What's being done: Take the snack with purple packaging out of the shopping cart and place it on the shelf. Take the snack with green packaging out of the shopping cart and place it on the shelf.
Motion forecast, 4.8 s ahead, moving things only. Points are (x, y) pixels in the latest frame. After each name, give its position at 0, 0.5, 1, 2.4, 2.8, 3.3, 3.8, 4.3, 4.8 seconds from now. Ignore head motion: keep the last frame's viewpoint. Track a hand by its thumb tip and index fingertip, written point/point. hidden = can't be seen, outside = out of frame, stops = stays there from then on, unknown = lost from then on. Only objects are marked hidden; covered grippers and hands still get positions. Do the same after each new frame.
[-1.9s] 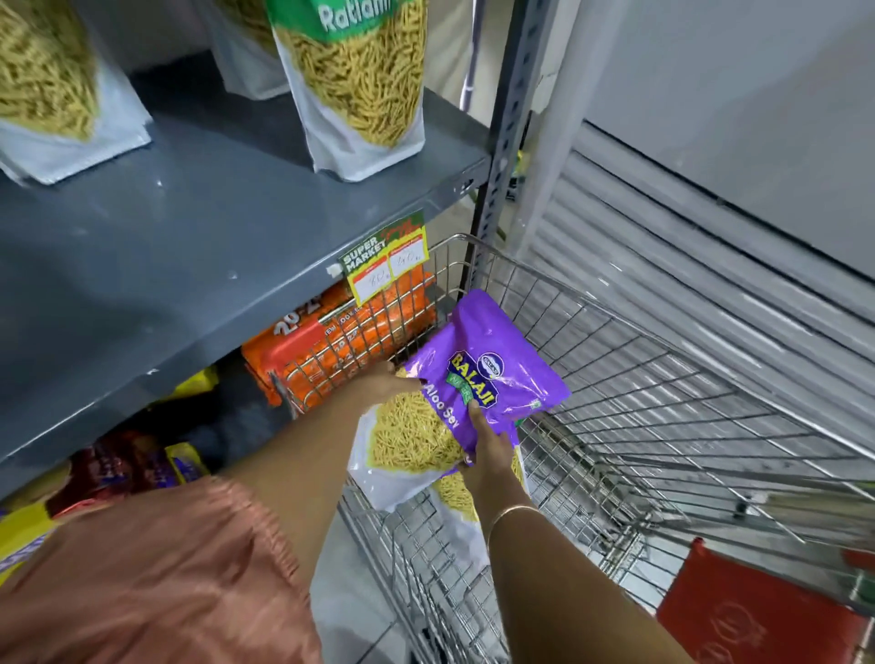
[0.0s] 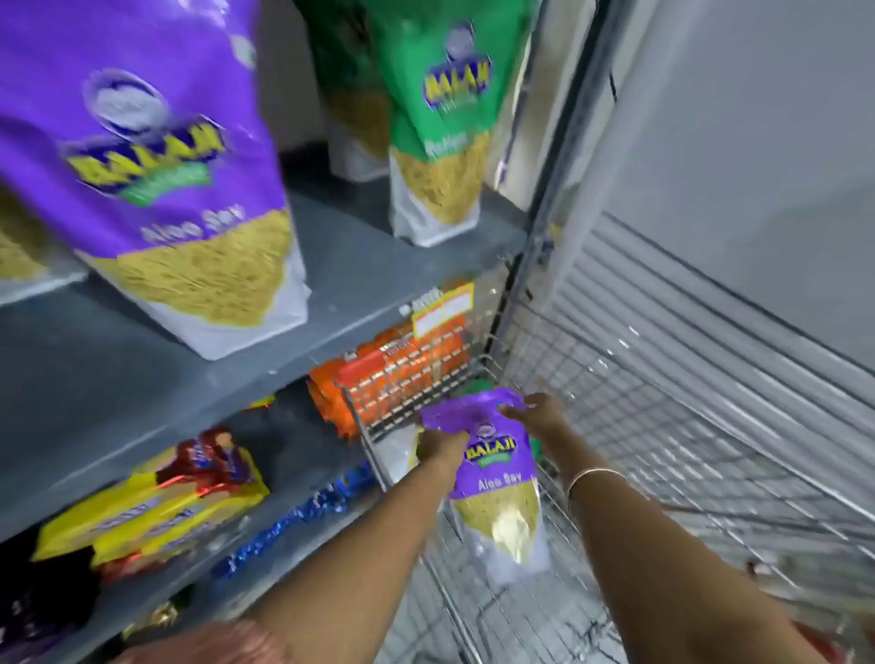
purple Balaji Aloo Sev bag: (495, 479) (491, 478) (489, 386) outside outside stops
green Balaji Ratlami Sev bag: (458, 424) (458, 424) (458, 424) (458, 424) (458, 424) (466, 446) (472, 455) (505, 423) (158, 345)
left hand: (468, 438)/(459, 441) (493, 495)/(493, 490) (471, 388)/(455, 388) outside (441, 395)/(426, 376) (447, 426)/(425, 423) (459, 442)/(432, 421) (476, 430)/(464, 405) (82, 428)/(56, 369)
right hand: (505, 419)/(513, 418) (502, 493)/(510, 489) (496, 401)/(514, 385) (10, 306)/(81, 269) (482, 390)/(491, 408) (470, 431)/(476, 472) (477, 458)/(487, 461) (518, 403)/(521, 397) (124, 354)/(132, 310)

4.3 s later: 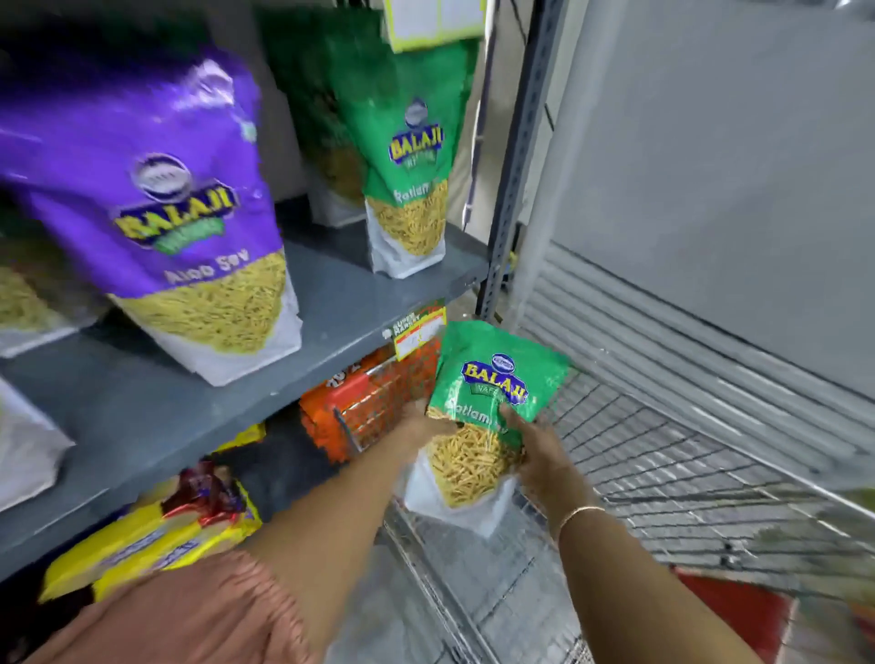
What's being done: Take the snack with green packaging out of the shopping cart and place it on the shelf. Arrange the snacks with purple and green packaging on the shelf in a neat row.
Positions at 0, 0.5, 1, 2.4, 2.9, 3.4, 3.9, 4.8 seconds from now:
purple Balaji Aloo Sev bag: (185, 230) (185, 230) (185, 230) (185, 230) (207, 241) (252, 216) (235, 209) (235, 209)
green Balaji Ratlami Sev bag: (481, 424) (194, 354) outside outside outside stops
left hand: (456, 434)/(444, 414) (128, 426)/(102, 382) outside outside (199, 354)/(145, 325) (283, 309)/(235, 297) outside outside
right hand: (490, 404)/(494, 401) (170, 358)/(177, 324) outside outside (244, 296)/(292, 254) (300, 303)/(299, 268) (97, 394)/(140, 355) (26, 416)/(76, 374)

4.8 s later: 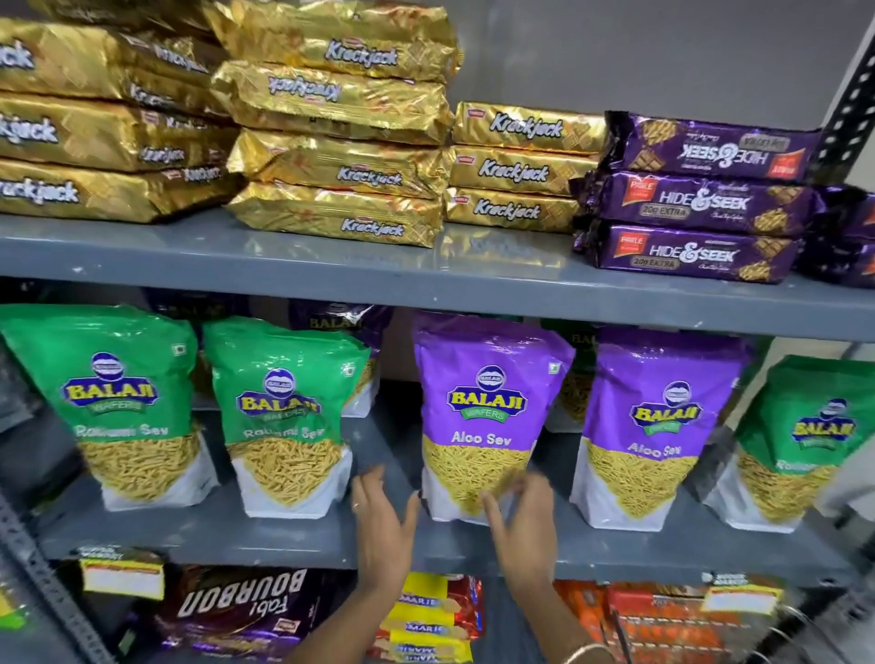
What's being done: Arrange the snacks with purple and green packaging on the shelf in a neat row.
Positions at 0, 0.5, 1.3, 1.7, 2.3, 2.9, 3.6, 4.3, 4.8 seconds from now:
green Balaji Ratlami Sev bag: (283, 418) (297, 416) (307, 416) (307, 416) (309, 418) (323, 409) (324, 409) (333, 408) (320, 418)
left hand: (414, 493)/(386, 469) (280, 498)/(248, 466) (387, 502)/(362, 476) (473, 501)/(436, 459) (363, 504)/(303, 478) (336, 487)/(269, 455) (311, 495)/(278, 446) (300, 501)/(281, 454) (433, 513)/(410, 468)
right hand: (484, 491)/(511, 479) (303, 491)/(336, 448) (427, 463)/(463, 458) (485, 504)/(500, 474) (363, 374)/(362, 362) (302, 314)/(316, 300) (346, 463)/(367, 449) (327, 497)/(364, 454) (496, 489)/(525, 493)

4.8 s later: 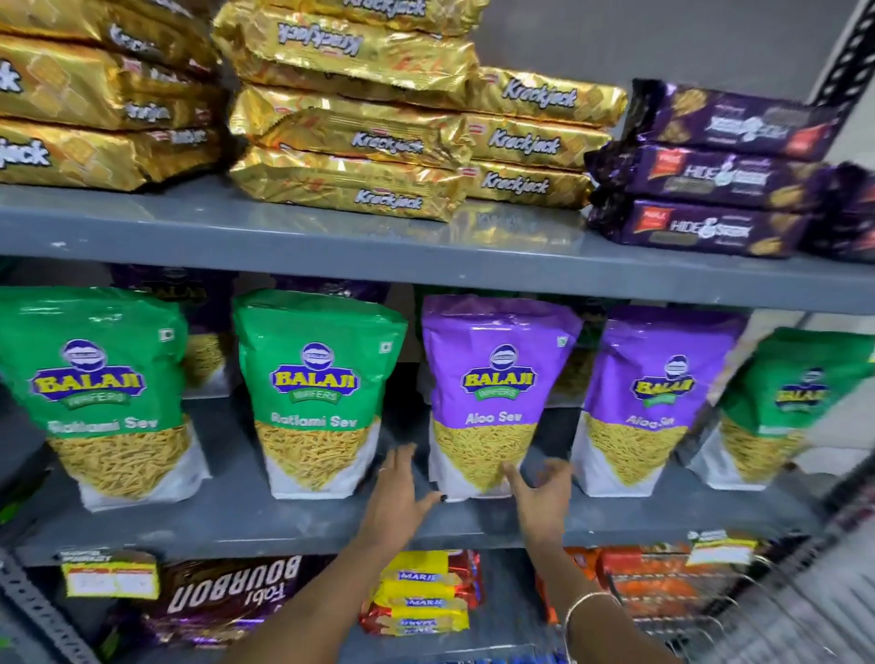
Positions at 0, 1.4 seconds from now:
left hand: (441, 492)/(415, 449) (617, 485)/(582, 454)
right hand: (503, 466)/(530, 468) (635, 478)/(653, 448)

